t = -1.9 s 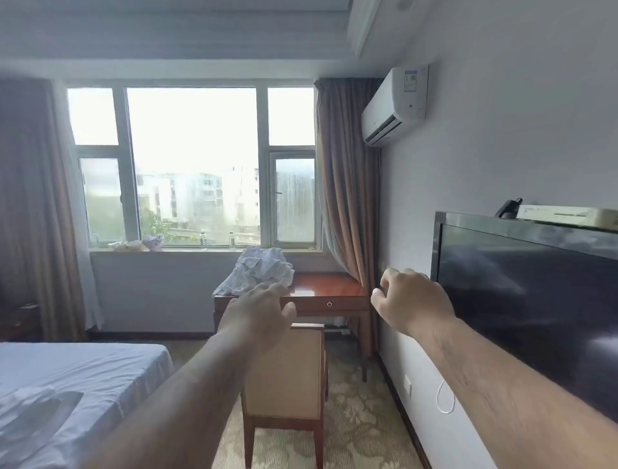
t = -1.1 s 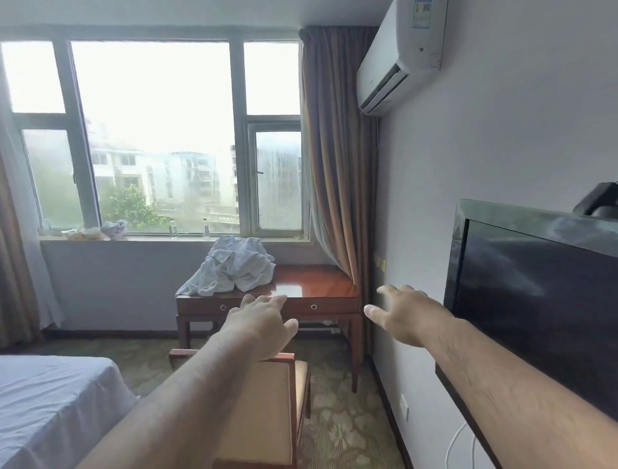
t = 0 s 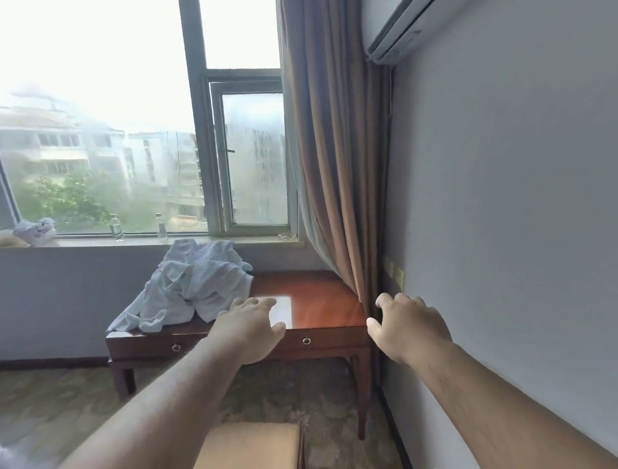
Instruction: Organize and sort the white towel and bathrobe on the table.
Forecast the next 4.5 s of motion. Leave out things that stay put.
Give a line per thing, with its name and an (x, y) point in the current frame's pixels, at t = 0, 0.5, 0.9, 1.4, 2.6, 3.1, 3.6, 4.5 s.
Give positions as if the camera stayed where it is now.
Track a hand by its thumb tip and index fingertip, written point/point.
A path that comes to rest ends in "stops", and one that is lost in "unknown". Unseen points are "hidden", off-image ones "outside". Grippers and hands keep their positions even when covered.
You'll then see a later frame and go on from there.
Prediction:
left hand: (281, 317)/(275, 295) (299, 276)/(293, 264) (309, 253)/(303, 240) (295, 215)/(288, 207) (251, 253)/(243, 249) (247, 252)/(238, 250) (211, 251)/(199, 246) (186, 260)/(183, 262)
right hand: (369, 313)/(379, 301) (357, 266)/(364, 264) (354, 248)/(359, 246) (328, 206)/(332, 201) (279, 246)/(279, 244) (278, 248)/(279, 250) (236, 248)/(241, 248) (210, 251)/(219, 249)

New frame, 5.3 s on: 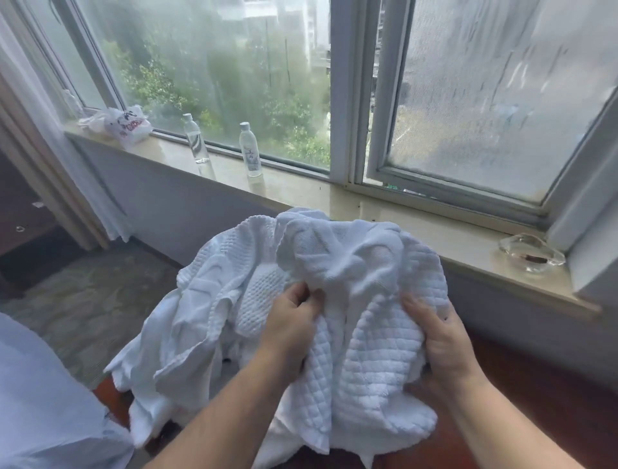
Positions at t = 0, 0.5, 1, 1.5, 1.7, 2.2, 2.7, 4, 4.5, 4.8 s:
white quilted bath mat: (359, 324) outside (553, 393) (476, 340) (476, 340) (476, 340) (476, 340) hidden hidden hidden
white waffle-textured bath mat: (220, 285) (220, 285) (220, 285) (220, 285) (220, 285) (220, 285) (281, 308) (516, 396) (499, 390) (501, 387)
left hand: (322, 292)/(332, 289) (543, 340)/(568, 342) (491, 352)/(492, 357) (357, 292)/(355, 274) (293, 274)/(285, 256) (253, 293)/(209, 268) (254, 302)/(246, 297) (549, 418)/(521, 387) (506, 395)/(499, 372) (508, 371)/(497, 356)
right hand: (404, 295)/(394, 289) outside (593, 379)/outside (419, 299)/(416, 306) (348, 261)/(358, 264) (287, 288)/(335, 273) (312, 284)/(322, 287) outside (564, 375)/(584, 386) (557, 364)/(580, 378)

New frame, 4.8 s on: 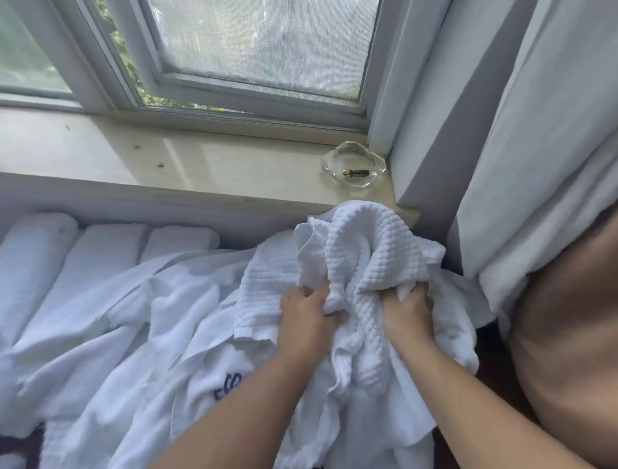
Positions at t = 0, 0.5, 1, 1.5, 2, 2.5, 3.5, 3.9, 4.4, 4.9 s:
white waffle-textured bath mat: (357, 300) (337, 328) (357, 283) (357, 283) (357, 283) hidden hidden hidden hidden hidden
white towel with pink flower logo: outside outside outside outside (68, 450) (327, 312) (325, 307) stops
white towel with red flower logo: (111, 319) (111, 319) (111, 319) (111, 319) (111, 319) (111, 319) (111, 319) (111, 319) (119, 331) (154, 351)
left hand: (345, 310)/(336, 295) (243, 334)/(247, 314) outside outside outside/(8, 468) (266, 368)/(280, 311) outside outside outside (107, 461)/(73, 434)
right hand: (387, 283)/(407, 286) (365, 312)/(371, 281) (38, 426)/(59, 381) (127, 413)/(109, 375) (65, 413)/(98, 405) (460, 281)/(462, 284) (70, 435)/(86, 363) (106, 423)/(90, 354) (95, 377)/(92, 355) (139, 423)/(146, 404)

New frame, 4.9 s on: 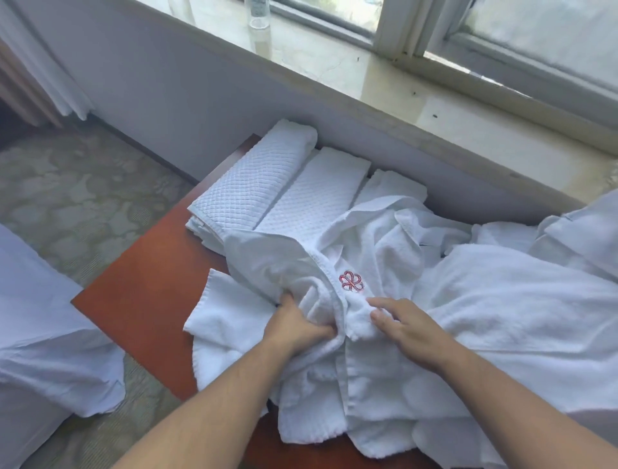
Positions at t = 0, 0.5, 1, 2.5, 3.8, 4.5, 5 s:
white towel with blue flower logo: (275, 305) (344, 338) outside outside (598, 333) (612, 320) (612, 320)
white towel with red flower logo: (377, 266) (401, 259) outside hidden hidden hidden hidden
folded white waffle towel: hidden hidden hidden (518, 272) (518, 272) (518, 272) (434, 256)
left hand: (341, 325)/(296, 295) (390, 342)/(395, 323) outside outside outside/(607, 265) (503, 283)/(454, 264) (399, 279)/(350, 263)
right hand: (372, 312)/(365, 302) (403, 306)/(388, 302) outside outside outside outside (525, 299)/(522, 281)

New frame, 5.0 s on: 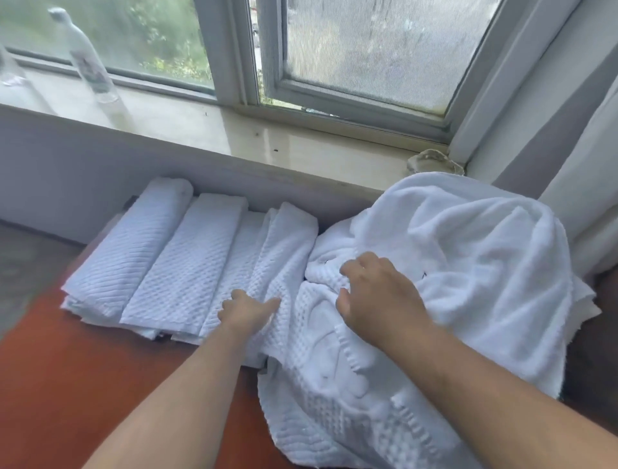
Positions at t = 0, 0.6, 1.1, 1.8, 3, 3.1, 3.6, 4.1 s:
folded white waffle towel: (282, 271) (259, 276) (241, 268) (247, 268) (259, 280) (260, 281) (251, 273) (246, 280)
left hand: (277, 298)/(236, 296) (237, 270)/(235, 277) (232, 282)/(221, 274) (243, 275)/(250, 278) (241, 299)/(229, 292) (240, 292)/(229, 288) (226, 272)/(219, 258) (241, 299)/(238, 267)
right hand: (344, 287)/(345, 272) (294, 286)/(298, 288) (253, 246)/(273, 272) (277, 256)/(276, 269) (275, 252)/(289, 265) (288, 240)/(293, 250) (273, 223)/(273, 232) (287, 243)/(285, 244)

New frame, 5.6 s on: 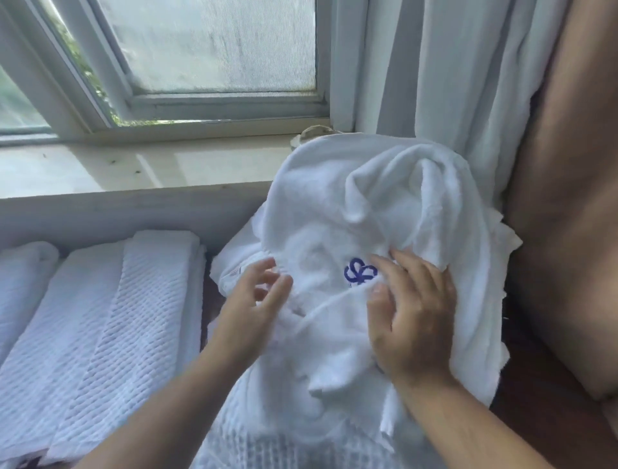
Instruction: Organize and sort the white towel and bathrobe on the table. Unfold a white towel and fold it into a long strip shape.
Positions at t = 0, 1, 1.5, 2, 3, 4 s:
white towel with blue flower logo: (372, 261) (357, 275) (290, 381) (312, 390) (257, 441) outside
left hand: (296, 280)/(287, 269) outside/(244, 468) outside outside/(235, 435) outside outside
right hand: (386, 284)/(376, 256) (343, 428)/(326, 412) outside (295, 451)/(338, 413) outside outside

